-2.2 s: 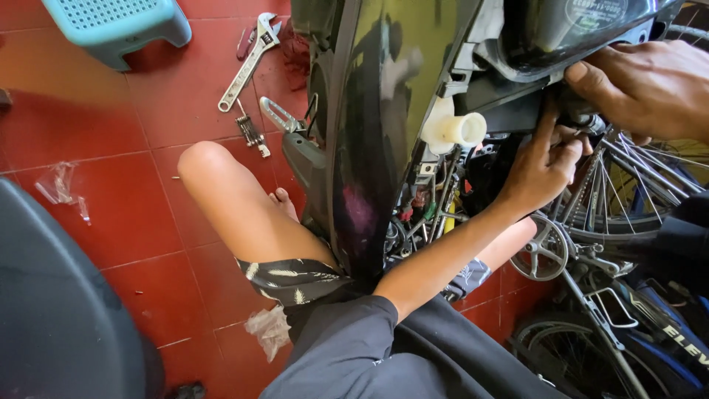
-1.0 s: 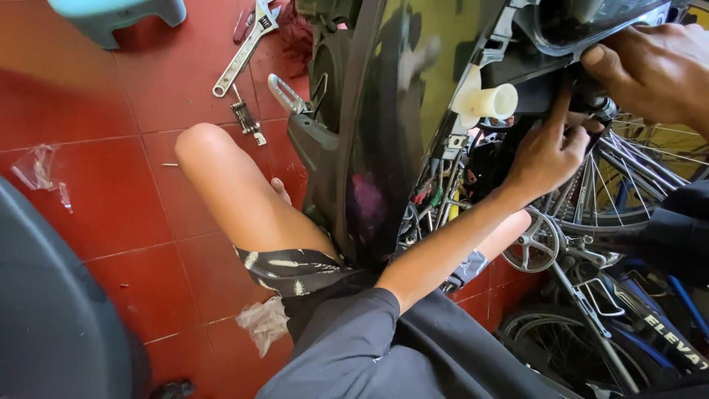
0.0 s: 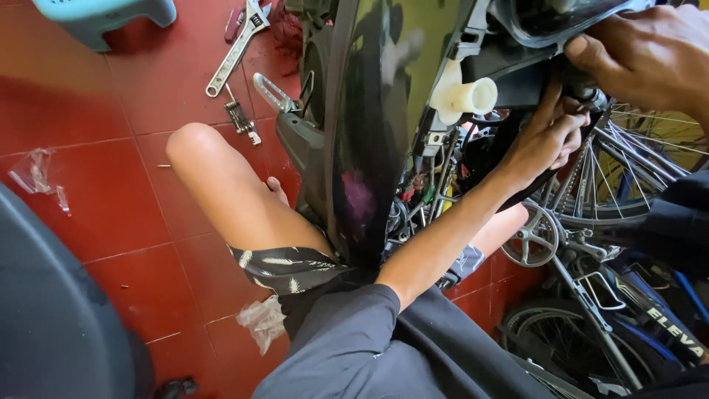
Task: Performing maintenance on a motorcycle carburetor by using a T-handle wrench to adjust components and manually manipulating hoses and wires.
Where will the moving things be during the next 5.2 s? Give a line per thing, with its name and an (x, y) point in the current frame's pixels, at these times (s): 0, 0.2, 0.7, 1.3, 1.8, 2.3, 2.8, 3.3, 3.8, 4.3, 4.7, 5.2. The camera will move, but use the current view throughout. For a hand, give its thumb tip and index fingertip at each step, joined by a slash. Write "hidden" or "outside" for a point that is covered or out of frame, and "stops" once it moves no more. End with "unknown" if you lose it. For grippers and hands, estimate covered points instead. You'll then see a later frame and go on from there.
metal valve assembly with hoses: (583, 86) (581, 84) (582, 83) (578, 81) (579, 75) (568, 72) (562, 44) (565, 32) stops
left hand: (583, 124)/(585, 80) (579, 122)/(570, 66) (576, 119)/(557, 59) (578, 113)/(557, 52) (577, 113)/(561, 56) (567, 112)/(550, 61) (538, 90)/(540, 39) (512, 43)/(512, 18) (515, 70)/(524, 35) (508, 75)/(526, 42) (523, 82)/(534, 51) (545, 77)/(549, 53)
right hand: (572, 48)/(588, 43) (570, 43)/(596, 60) (571, 44)/(603, 55) (576, 38)/(592, 39) (573, 38)/(574, 21) (576, 18)/(586, 21) (601, 31)/(591, 11) (668, 139)/(649, 102) (583, 134)/(585, 108) (561, 113)/(569, 70) (550, 104)/(538, 54) (522, 99)/(529, 60)

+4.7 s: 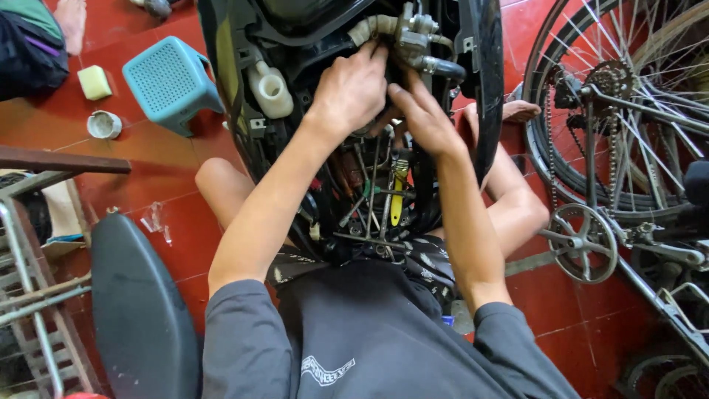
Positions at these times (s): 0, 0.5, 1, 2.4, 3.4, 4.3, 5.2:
metal valve assembly with hoses: (414, 39) (414, 39) (414, 39) (391, 38) (395, 40) (405, 54) (404, 46)
left hand: (372, 78)/(376, 55) (380, 70)/(388, 53) (388, 66)/(396, 55) (402, 68)/(405, 48) (378, 62)/(392, 65) (382, 73)/(399, 53) (387, 71)/(401, 60)
right hand: (393, 89)/(392, 56) (383, 91)/(382, 62) (392, 89)/(392, 64) (351, 19)/(394, 30) (361, 21)/(396, 31) (391, 198)/(375, 187) (375, 242)/(373, 238)

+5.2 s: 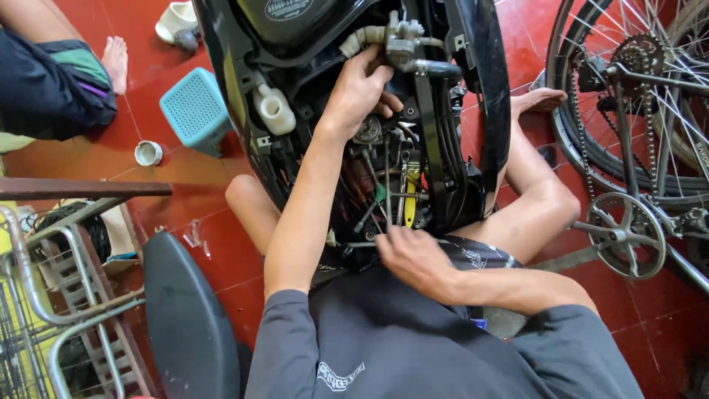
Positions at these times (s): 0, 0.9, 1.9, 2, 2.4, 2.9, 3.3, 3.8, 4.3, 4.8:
T-handle socket wrench: (399, 216) (544, 84) (522, 90) (529, 79) (525, 63) (523, 53) (518, 52) (511, 57) (500, 68) (493, 74)
metal valve assembly with hoses: (402, 43) (405, 37) (405, 31) (405, 34) (406, 30) (407, 31) (407, 27) (401, 32) (400, 35) (396, 35)
left hand: (386, 70)/(401, 57) (409, 48)/(405, 59) (404, 36)/(404, 59) (405, 38)/(405, 62) (407, 36)/(407, 60) (406, 38)/(406, 62) (410, 34)/(405, 58) (404, 41)/(401, 64) (402, 42)/(400, 67) (392, 46)/(394, 61)
right hand: (393, 242)/(390, 238) (583, 90)/(594, 99) (539, 105)/(549, 103) (556, 90)/(564, 102) (546, 61)/(555, 69) (544, 47)/(556, 54) (539, 38)/(557, 49) (540, 42)/(561, 57) (543, 54)/(554, 66) (540, 61)/(547, 76)

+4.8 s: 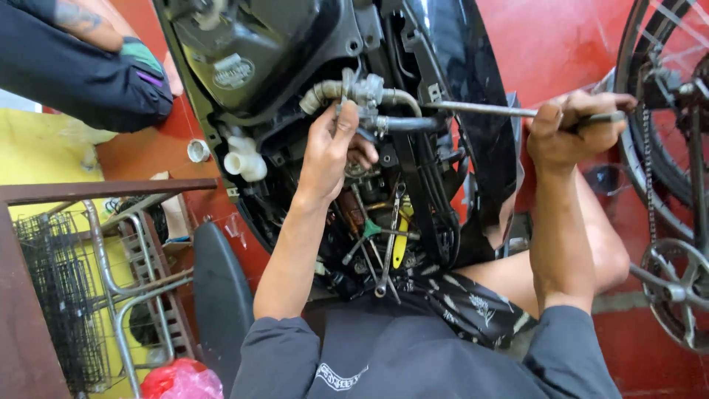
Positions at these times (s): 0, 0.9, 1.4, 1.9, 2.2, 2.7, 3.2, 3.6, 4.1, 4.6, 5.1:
T-handle socket wrench: (501, 110) (519, 95) (514, 107) (501, 118) (513, 111) (522, 103) (525, 100) (513, 111) (542, 119) (560, 209) (419, 233)
metal valve assembly with hoses: (362, 92) (365, 90) (370, 93) (371, 100) (374, 92) (374, 89) (377, 88) (377, 86) (378, 91) (373, 101) (366, 104)
left hand: (352, 108)/(367, 114) (351, 96)/(380, 93) (353, 93)/(380, 82) (354, 101)/(380, 94) (355, 96)/(383, 89) (357, 96)/(381, 86) (358, 92)/(384, 83) (359, 96)/(375, 79) (364, 94)/(389, 82) (356, 113)/(387, 98) (383, 136)/(382, 104)
right hand: (563, 95)/(572, 113) (589, 73)/(553, 105) (595, 90)/(574, 125) (565, 125)/(574, 140) (562, 111)/(577, 141) (558, 107)/(583, 117) (554, 93)/(575, 99) (557, 119)/(513, 116) (586, 153)/(569, 147) (563, 276)/(545, 261) (402, 268)/(391, 252)

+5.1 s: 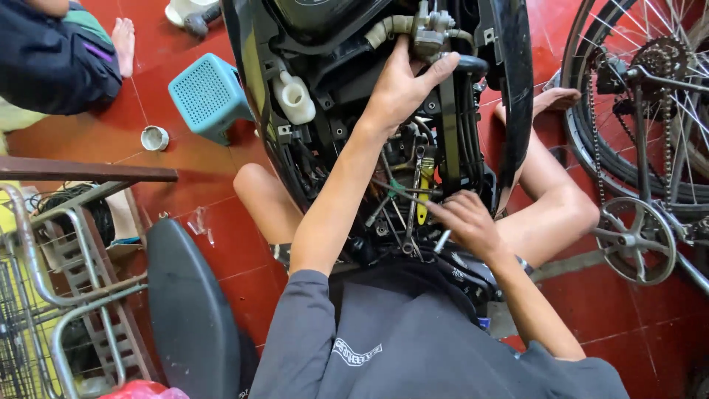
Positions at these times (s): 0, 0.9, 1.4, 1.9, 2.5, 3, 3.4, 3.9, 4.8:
T-handle socket wrench: (427, 202) (441, 229) (407, 202) stops
metal valve assembly with hoses: (431, 33) (424, 33) (431, 25) (407, 18) (398, 27) (411, 35) (421, 33) (420, 45) (450, 29)
left hand: (452, 61)/(439, 40) (429, 63)/(430, 42) (431, 55)/(432, 34) (424, 48)/(426, 28) (424, 52)/(427, 46) (418, 49)/(421, 44) (428, 37)/(437, 34) (427, 47)/(431, 41) (417, 68)/(424, 39)
right hand: (436, 217)/(428, 199) (445, 226)/(420, 201) (453, 17)/outside outside (358, 37)/(394, 17) (381, 26)/(411, 49) (384, 15)/(421, 40) (380, 41)/(414, 36) (488, 72)/(439, 48)

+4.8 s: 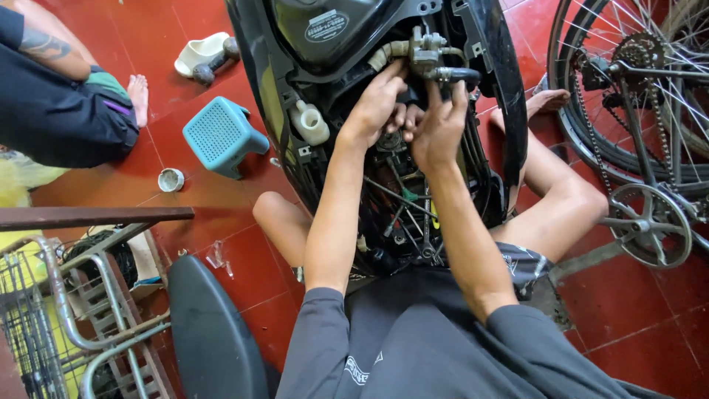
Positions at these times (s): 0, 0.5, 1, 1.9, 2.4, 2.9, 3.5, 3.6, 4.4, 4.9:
small silver spanner: hidden hidden hidden hidden (384, 88) (397, 184) (386, 141) (384, 139) hidden hidden
metal valve assembly with hoses: (425, 52) (419, 49) (416, 52) (397, 58) (411, 64) (411, 64) (411, 64) (411, 64) (411, 64) (419, 52)
left hand: (401, 88)/(405, 63) (398, 88)/(403, 59) (401, 88)/(402, 62) (391, 80)/(392, 75) (383, 121)/(383, 100) (377, 185)/(380, 179) (366, 176)/(365, 164) (367, 177)/(368, 166) (389, 128)/(385, 107) (397, 70)/(414, 59)
right hand: (464, 84)/(418, 69) (459, 79)/(434, 62) (462, 67)/(410, 64) (445, 56)/(385, 71) (443, 125)/(415, 104) (420, 189)/(418, 180) (392, 165)/(394, 165) (389, 162)/(392, 162) (393, 156)/(388, 135) (454, 59)/(444, 49)

